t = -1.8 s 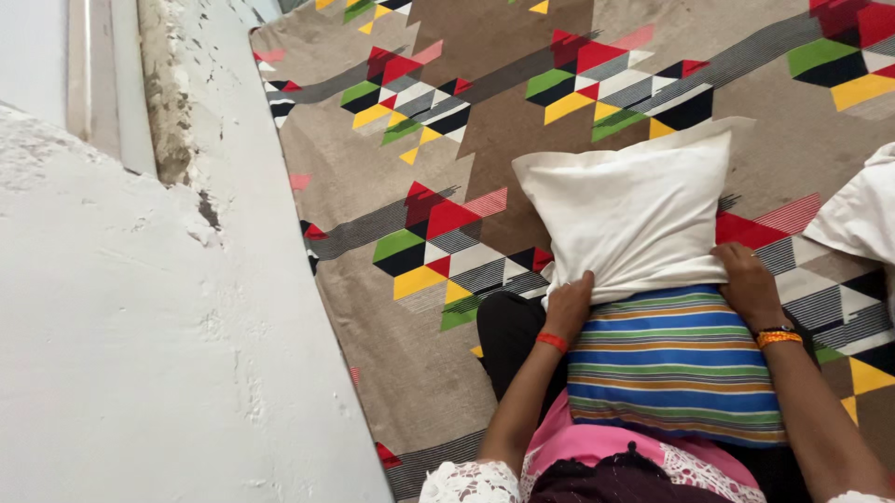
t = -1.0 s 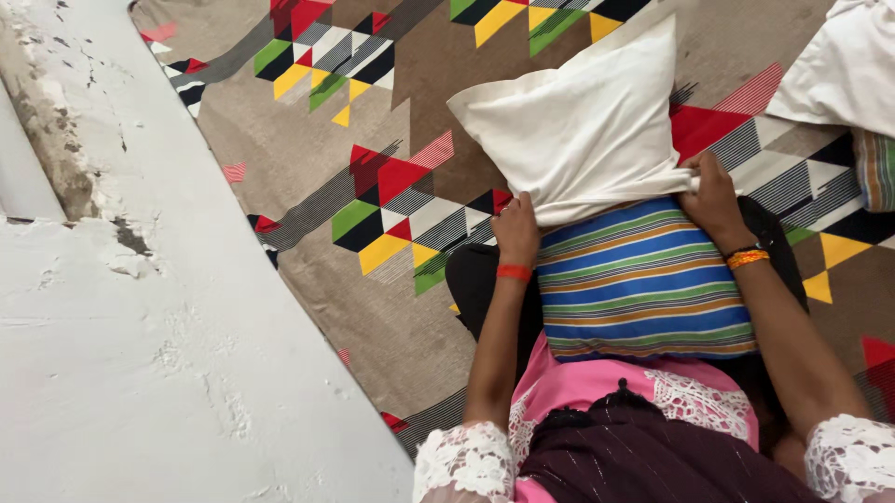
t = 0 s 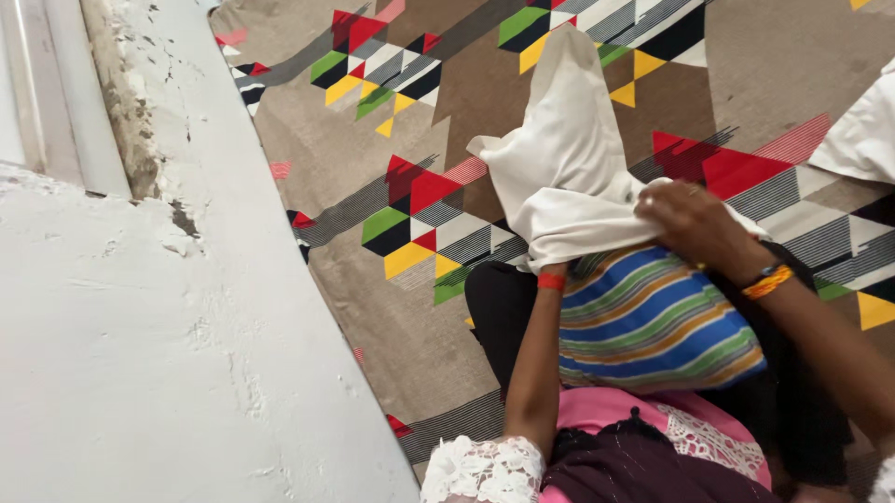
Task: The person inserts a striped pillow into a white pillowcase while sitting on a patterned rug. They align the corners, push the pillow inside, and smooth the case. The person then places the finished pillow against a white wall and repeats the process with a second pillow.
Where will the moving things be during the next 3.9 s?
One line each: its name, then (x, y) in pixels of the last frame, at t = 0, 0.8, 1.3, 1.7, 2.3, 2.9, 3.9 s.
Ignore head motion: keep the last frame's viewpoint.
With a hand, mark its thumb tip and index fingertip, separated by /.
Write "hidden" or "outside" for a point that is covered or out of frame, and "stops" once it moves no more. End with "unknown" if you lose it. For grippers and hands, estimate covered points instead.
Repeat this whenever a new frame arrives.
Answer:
white pillowcase: (571, 168) (521, 111) (518, 112) (529, 120) (535, 116) (580, 97) (570, 108)
blue striped pillow: (650, 314) (608, 220) (607, 224) (623, 228) (627, 226) (573, 250) (552, 242)
left hand: (576, 218)/(565, 204) (591, 172)/(573, 151) (517, 217)/(494, 199) (518, 202)/(509, 175) (516, 208)/(518, 201) (499, 215)/(501, 206) (475, 201)/(480, 198)
right hand: (652, 224)/(645, 210) (673, 221)/(682, 204) (702, 234)/(708, 219) (559, 270)/(555, 236) (537, 193)/(537, 171) (541, 186)/(541, 169) (590, 228)/(604, 210)

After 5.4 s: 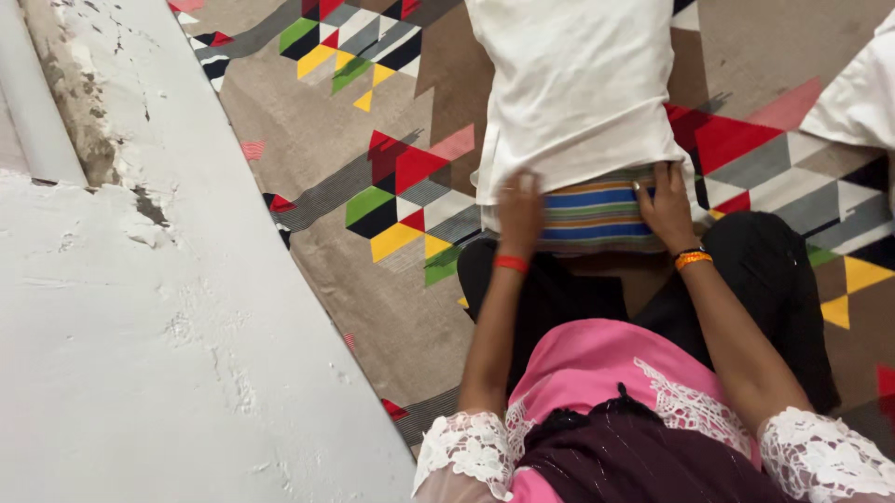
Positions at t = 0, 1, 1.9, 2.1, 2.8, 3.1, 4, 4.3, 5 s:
white pillowcase: (580, 91) (593, 74) (583, 115) (579, 108) (590, 123) (613, 107) (605, 114) (600, 114) (589, 133)
blue striped pillow: (587, 212) (605, 131) (590, 208) (585, 202) (599, 206) (622, 200) (605, 205) (613, 214) (593, 221)
left hand: (538, 194)/(537, 177) (586, 134)/(598, 94) (568, 229)/(581, 201) (561, 207)/(580, 192) (599, 208)/(609, 204) (629, 203)/(639, 198) (657, 209)/(659, 206) (563, 210)/(562, 200) (533, 239)/(534, 250)
right hand: (637, 184)/(659, 153) (616, 185)/(605, 171) (670, 263)/(657, 255) (633, 262)/(621, 252) (613, 268)/(614, 259) (591, 275)/(596, 257) (547, 263)/(555, 235) (547, 263)/(547, 238) (542, 248)/(517, 228)

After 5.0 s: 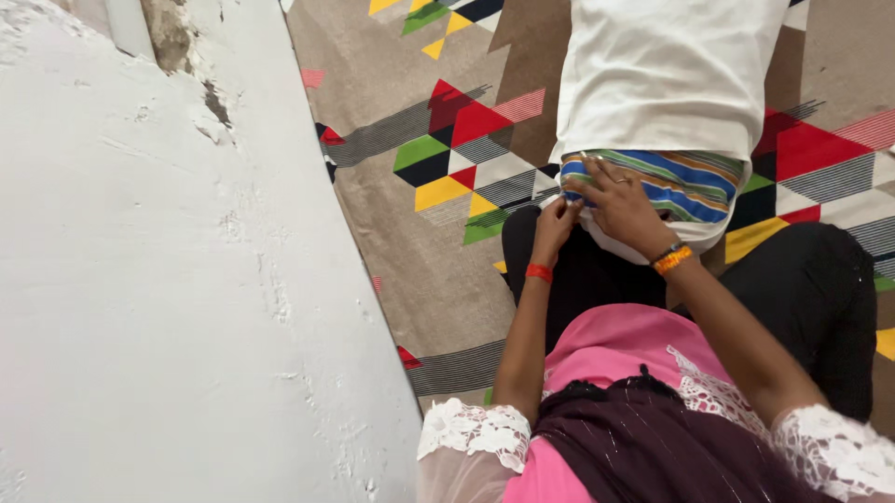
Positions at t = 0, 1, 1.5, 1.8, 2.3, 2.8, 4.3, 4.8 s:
white pillowcase: (666, 91) (664, 106) (663, 107) (666, 96) (689, 89) (686, 37) (675, 73) (667, 86)
blue striped pillow: (657, 182) (660, 178) (689, 130) (711, 165) (716, 131) (701, 88) (662, 120) (649, 139)
left hand: (578, 202)/(576, 214) (568, 158)/(562, 180) (570, 150)/(564, 171) (555, 148)/(535, 143) (618, 128)/(612, 123) (607, 143)/(583, 139) (610, 145)/(604, 123) (598, 162)/(590, 152)
right hand: (595, 206)/(574, 181) (640, 214)/(648, 199) (737, 140)/(745, 131) (790, 123)/(822, 111) (786, 66)/(788, 57) (782, 83)/(776, 98) (713, 144)/(694, 119) (703, 161)/(706, 140)

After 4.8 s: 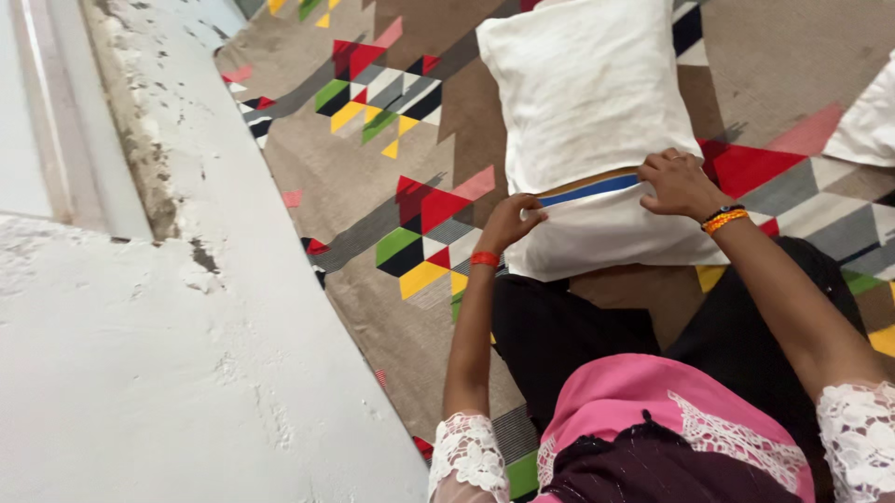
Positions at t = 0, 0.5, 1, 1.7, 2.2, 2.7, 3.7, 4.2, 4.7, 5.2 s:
white pillowcase: (594, 137) (596, 127) (593, 115) (600, 116) (609, 116) (609, 118) (583, 127) (585, 116) (581, 115) (592, 121)
blue striped pillow: (590, 186) (593, 177) (596, 168) (581, 148) hidden hidden hidden hidden hidden hidden
left hand: (545, 215)/(537, 206) (555, 174)/(555, 173) (581, 170)/(573, 153) (561, 149)/(560, 142) (551, 149)/(553, 142) (542, 170)/(547, 157) (502, 183)/(502, 181) (552, 198)/(556, 186) (643, 201)/(643, 165) (547, 178)/(560, 147)
right hand: (646, 198)/(645, 178) (612, 184)/(602, 176) (601, 176)/(595, 172) (586, 178)/(591, 153) (554, 178)/(554, 168) (553, 179)/(552, 168) (684, 152)/(679, 135) (666, 132)/(658, 107) (647, 139)/(642, 137) (647, 154)/(645, 131)

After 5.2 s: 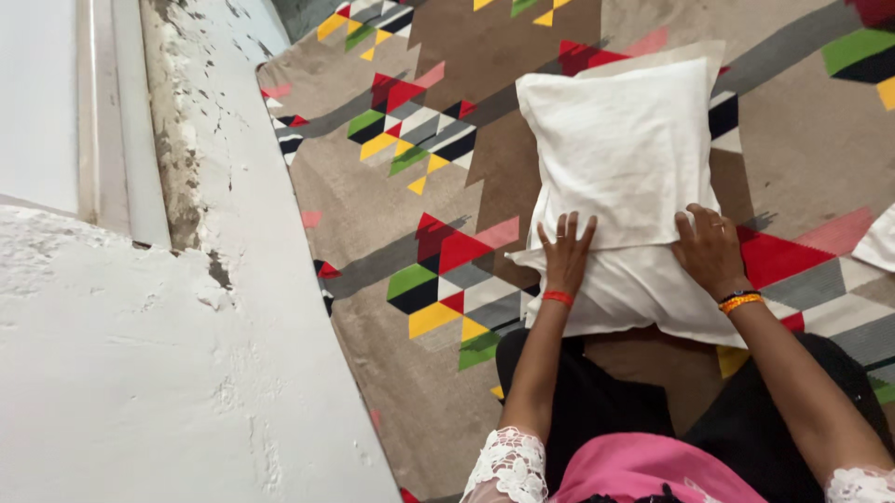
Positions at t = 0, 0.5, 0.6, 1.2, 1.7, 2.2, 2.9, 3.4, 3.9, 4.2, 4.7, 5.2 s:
left hand: (574, 246)/(591, 218) (546, 243)/(547, 238) (549, 246)/(550, 240) (552, 251)/(555, 247) (560, 239)/(560, 234) (549, 251)/(550, 251) (540, 251)/(542, 251) (529, 254)/(524, 241) (537, 249)/(541, 245) (536, 249)/(540, 244) (550, 249)/(560, 243) (554, 246)/(564, 232)
right hand: (680, 239)/(681, 217) (702, 222)/(702, 193) (702, 221)/(701, 193) (704, 230)/(703, 200) (696, 231)/(695, 196) (702, 230)/(698, 201) (712, 229)/(716, 205) (695, 227)/(695, 197) (688, 224)/(677, 200) (683, 226)/(670, 203) (677, 240)/(665, 235) (675, 234)/(670, 223)

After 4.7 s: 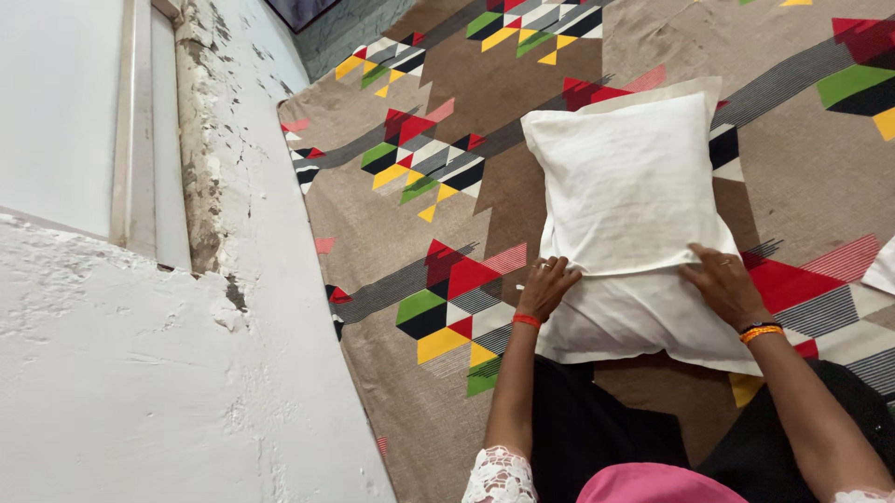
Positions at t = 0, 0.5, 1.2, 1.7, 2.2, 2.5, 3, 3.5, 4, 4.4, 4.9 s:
white pillowcase: (629, 226) (629, 223) (628, 223) (628, 223) (623, 229) (628, 234) (628, 231) (623, 245) (636, 249) (634, 245) (633, 243)
blue striped pillow: hidden (593, 258) (622, 253) (625, 256) (623, 251) (611, 259) (620, 260) (629, 260) (646, 262) hidden hidden
left hand: (563, 277)/(573, 271) (567, 274)/(576, 260) (567, 267)/(567, 249) (558, 271)/(562, 267) (557, 258)/(561, 246) (566, 266)/(570, 253) (561, 282)/(562, 270) (560, 271)/(564, 265) (586, 266)/(583, 266) (568, 264)/(569, 261) (549, 267)/(551, 259)
right hand: (692, 271)/(680, 265) (690, 265)/(685, 253) (687, 256)/(680, 242) (691, 258)/(694, 262) (685, 247)/(689, 240) (686, 263)/(683, 259) (686, 273)/(690, 275) (702, 260)/(704, 264) (713, 264)/(715, 266) (724, 265)/(706, 252) (713, 278)/(732, 254)

